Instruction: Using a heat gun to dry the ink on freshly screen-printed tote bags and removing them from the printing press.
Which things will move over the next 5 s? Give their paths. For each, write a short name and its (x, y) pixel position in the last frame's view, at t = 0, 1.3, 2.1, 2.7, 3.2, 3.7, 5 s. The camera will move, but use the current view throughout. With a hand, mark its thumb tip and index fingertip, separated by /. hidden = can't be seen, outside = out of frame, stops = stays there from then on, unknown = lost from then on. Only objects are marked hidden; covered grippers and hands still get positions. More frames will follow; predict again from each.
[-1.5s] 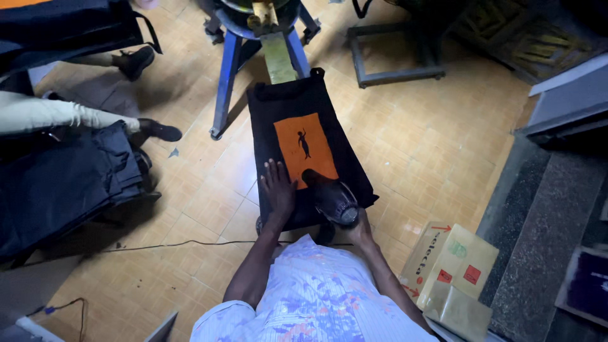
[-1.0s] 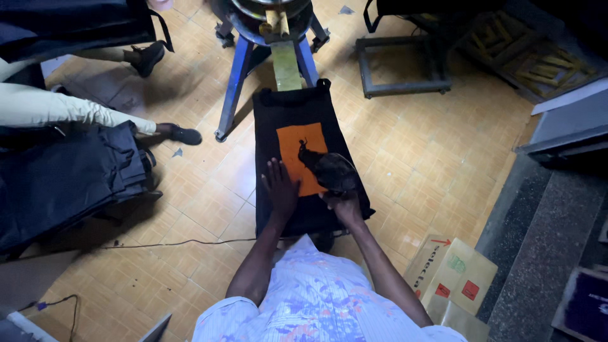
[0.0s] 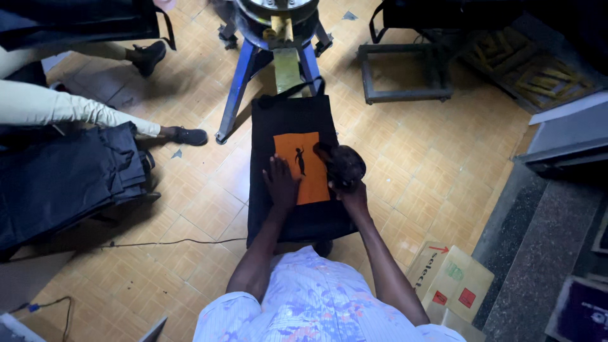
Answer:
black heat gun: (343, 163) (329, 200) (314, 150) (324, 141) (334, 172) (346, 201) (319, 221)
left hand: (302, 175)/(284, 157) (297, 190)/(281, 171) (294, 174)/(276, 154) (291, 167)/(271, 145) (303, 177)/(283, 157) (298, 188)/(277, 172) (289, 207)/(277, 185)
right hand: (327, 182)/(335, 184) (318, 220)/(332, 191) (299, 174)/(305, 174) (311, 159)/(318, 160) (325, 200)/(328, 202) (337, 216)/(343, 223) (306, 242)/(324, 222)

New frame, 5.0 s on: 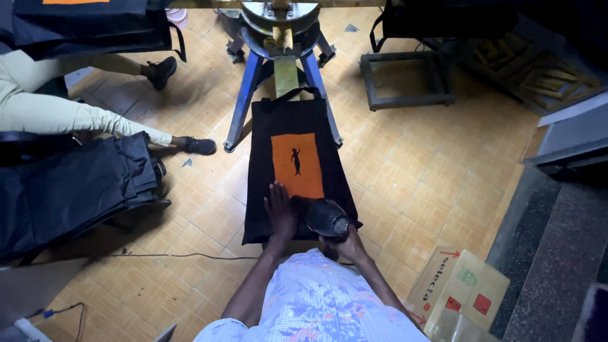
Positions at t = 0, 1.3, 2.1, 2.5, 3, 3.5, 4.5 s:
black heat gun: (324, 217) (411, 221) (330, 216) (334, 194) (353, 186) (348, 162) (323, 137)
left hand: (295, 207)/(283, 185) (334, 191)/(329, 179) (290, 201)/(268, 187) (300, 204)/(280, 187) (305, 202)/(285, 183) (302, 191)/(283, 171) (301, 187)/(282, 172)
right hand: (312, 237)/(330, 219) (385, 234)/(387, 242) (326, 226)/(336, 217) (324, 214)/(334, 217) (338, 207)/(345, 218) (329, 183)/(337, 188) (309, 153)/(315, 157)

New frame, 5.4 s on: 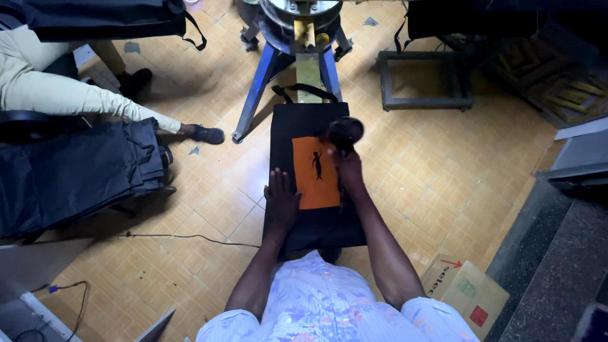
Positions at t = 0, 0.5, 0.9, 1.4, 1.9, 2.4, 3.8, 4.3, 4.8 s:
black heat gun: (343, 133) (367, 165) (362, 190) (363, 203) (352, 209) (362, 217) (332, 214) (338, 203) (337, 178)
black tote bag with orange print: (315, 171) (315, 171) (315, 171) (315, 171) (269, 170) (114, 21) stops
left hand: (304, 191)/(286, 174) (303, 192)/(292, 178) (307, 195)/(295, 179) (307, 200)/(294, 185) (302, 198)/(290, 182) (305, 181)/(307, 178) (293, 194)/(275, 180) (296, 193)/(283, 180) (299, 191)/(282, 177)
right hand: (325, 151)/(333, 154) (347, 181)/(353, 183) (342, 209)/(347, 218) (347, 222)/(351, 226) (342, 228)/(347, 232) (347, 239)/(352, 247) (328, 234)/(337, 225) (327, 221)/(334, 198) (323, 203)/(328, 200)

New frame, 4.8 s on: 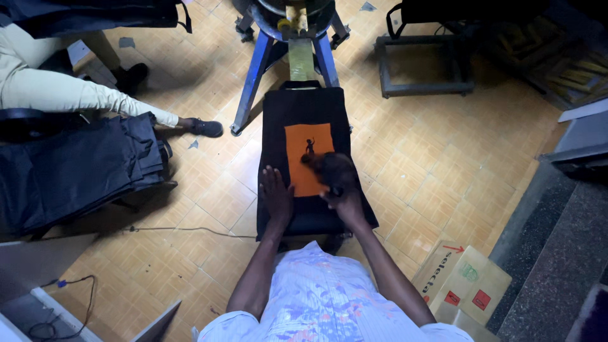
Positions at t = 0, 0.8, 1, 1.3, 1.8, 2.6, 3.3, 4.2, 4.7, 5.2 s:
black heat gun: (332, 169) (335, 141) (323, 142) (330, 131) (337, 148) (365, 178) (345, 200) (309, 158) (358, 182) (414, 217)
black tote bag with orange print: (308, 158) (308, 158) (308, 158) (308, 158) (308, 158) (308, 158) (308, 158) (254, 155) (93, 23) (93, 23)
left hand: (294, 183)/(278, 169) (293, 176)/(272, 164) (293, 175)/(271, 165) (291, 175)/(269, 166) (291, 177)/(269, 168) (299, 187)/(288, 170) (281, 175)/(267, 170) (279, 181)/(261, 169) (294, 178)/(285, 171) (333, 183)/(328, 174)
right hand: (318, 194)/(323, 191) (317, 160)/(326, 156) (316, 161)/(320, 165) (318, 148)/(322, 152) (323, 168)/(334, 165) (344, 200)/(350, 205) (329, 223)/(336, 217) (309, 180)/(314, 178) (341, 206)/(344, 206) (383, 226)/(385, 229)

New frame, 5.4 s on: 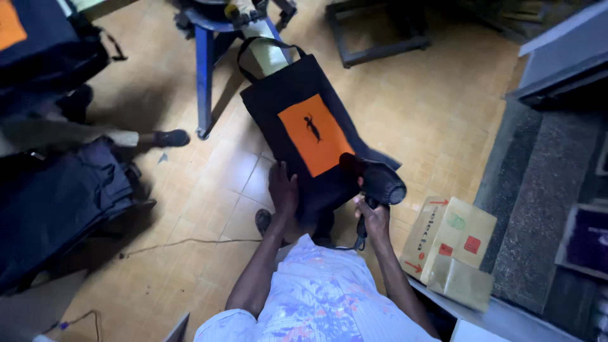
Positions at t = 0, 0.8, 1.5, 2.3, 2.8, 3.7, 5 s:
black heat gun: (377, 181) (306, 158) (278, 144) (310, 125) (325, 147) (308, 171) (298, 116)
black tote bag with orange print: (314, 133) (274, 150) stops
left hand: (295, 175)/(283, 163) (261, 176)/(242, 170) (254, 169)/(233, 166) (259, 170)/(238, 164) (260, 170)/(242, 163) (273, 173)/(257, 163) (281, 162)/(264, 152)
right hand: (356, 200)/(358, 204) (302, 183)/(308, 181) (278, 163)/(286, 159) (300, 151)/(304, 146) (313, 174)/(318, 170) (303, 191)/(311, 184) (286, 143)/(292, 137)

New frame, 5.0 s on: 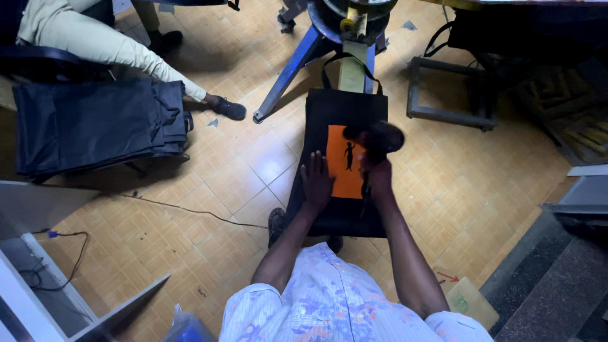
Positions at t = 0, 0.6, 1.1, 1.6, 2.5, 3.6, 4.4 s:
black heat gun: (378, 139) (400, 168) (393, 194) (376, 194) (366, 193) (369, 145) (409, 210)
left hand: (337, 173)/(325, 156) (330, 177)/(318, 160) (328, 181)/(319, 163) (327, 177)/(315, 161) (327, 181)/(317, 161) (330, 175)/(314, 157) (338, 181)/(327, 164)
right hand: (355, 158)/(363, 155) (375, 183)/(380, 185) (371, 209)/(376, 211) (359, 211)/(364, 218) (354, 209)/(358, 220) (351, 162)/(361, 158) (390, 229)/(390, 232)

